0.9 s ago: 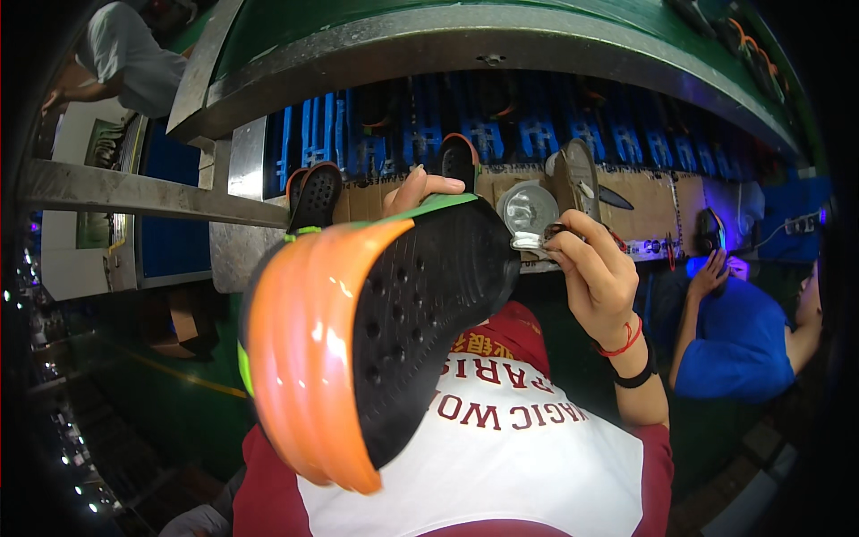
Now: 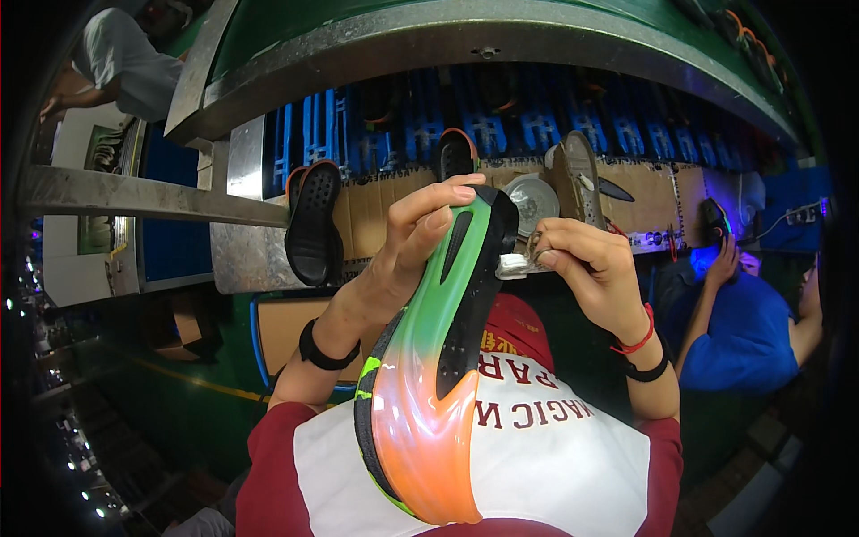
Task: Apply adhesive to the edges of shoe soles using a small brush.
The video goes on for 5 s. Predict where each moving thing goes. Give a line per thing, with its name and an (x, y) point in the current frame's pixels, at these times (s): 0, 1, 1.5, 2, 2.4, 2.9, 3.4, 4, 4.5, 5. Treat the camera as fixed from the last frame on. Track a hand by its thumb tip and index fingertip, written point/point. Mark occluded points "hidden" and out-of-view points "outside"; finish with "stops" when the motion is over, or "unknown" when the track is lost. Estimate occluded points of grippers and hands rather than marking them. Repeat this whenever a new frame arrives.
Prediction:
black sole with orange and green trim: (436, 342) (437, 318) (454, 159) (455, 169) (460, 170) (462, 171) (462, 174) (630, 145) outside outside
small white adhesive brush: (518, 263) (524, 262) (531, 214) (516, 216) (517, 214) (515, 233) (519, 223) (700, 263) (594, 241) (532, 225)
left hand: (452, 275)/(425, 222) (467, 236)/(455, 176) (483, 269)/(442, 154) (482, 285)/(442, 164) (485, 291)/(449, 168) (484, 290)/(448, 169) (485, 296)/(449, 171) (636, 173)/(640, 134) (546, 145)/(526, 99) (299, 237)/(288, 232)
right hand: (549, 256)/(545, 245) (554, 250)/(548, 239) (559, 221)/(563, 209) (540, 222)/(545, 211) (543, 220)/(548, 209) (540, 230)/(544, 219) (546, 224)/(550, 213) (712, 270)/(711, 253) (615, 244)/(613, 234) (535, 225)/(539, 222)

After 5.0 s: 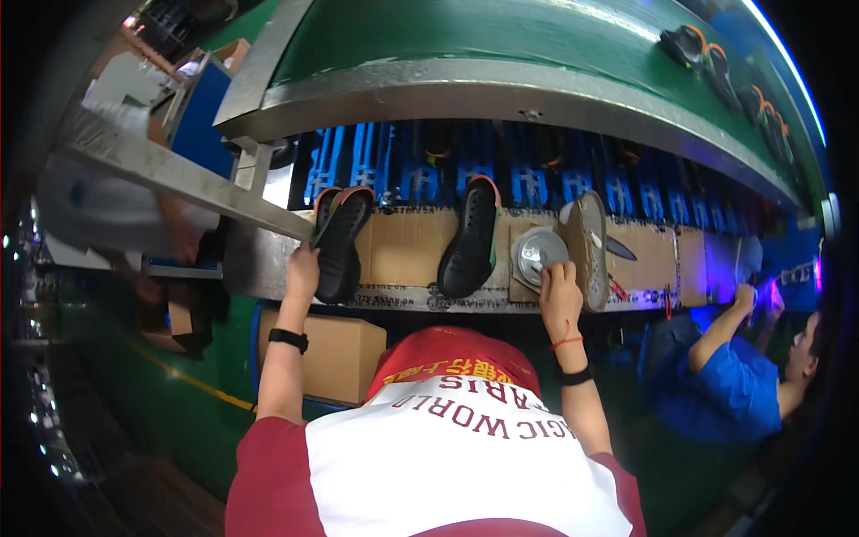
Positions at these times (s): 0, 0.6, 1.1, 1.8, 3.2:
small white adhesive brush: (542, 273) (541, 257) (547, 252) (529, 278) (538, 277)
black sole with orange and green trim: (341, 244) (389, 231) (424, 202) (454, 203) (486, 204)
left hand: (318, 252)/(308, 245) (330, 258)/(397, 226) (457, 318)/(435, 208) (488, 338)/(493, 259) (495, 339)/(468, 186)
right hand: (545, 272)/(549, 270) (540, 264)/(544, 261) (563, 260)/(563, 253) (552, 280)/(554, 270) (557, 284)/(564, 277)

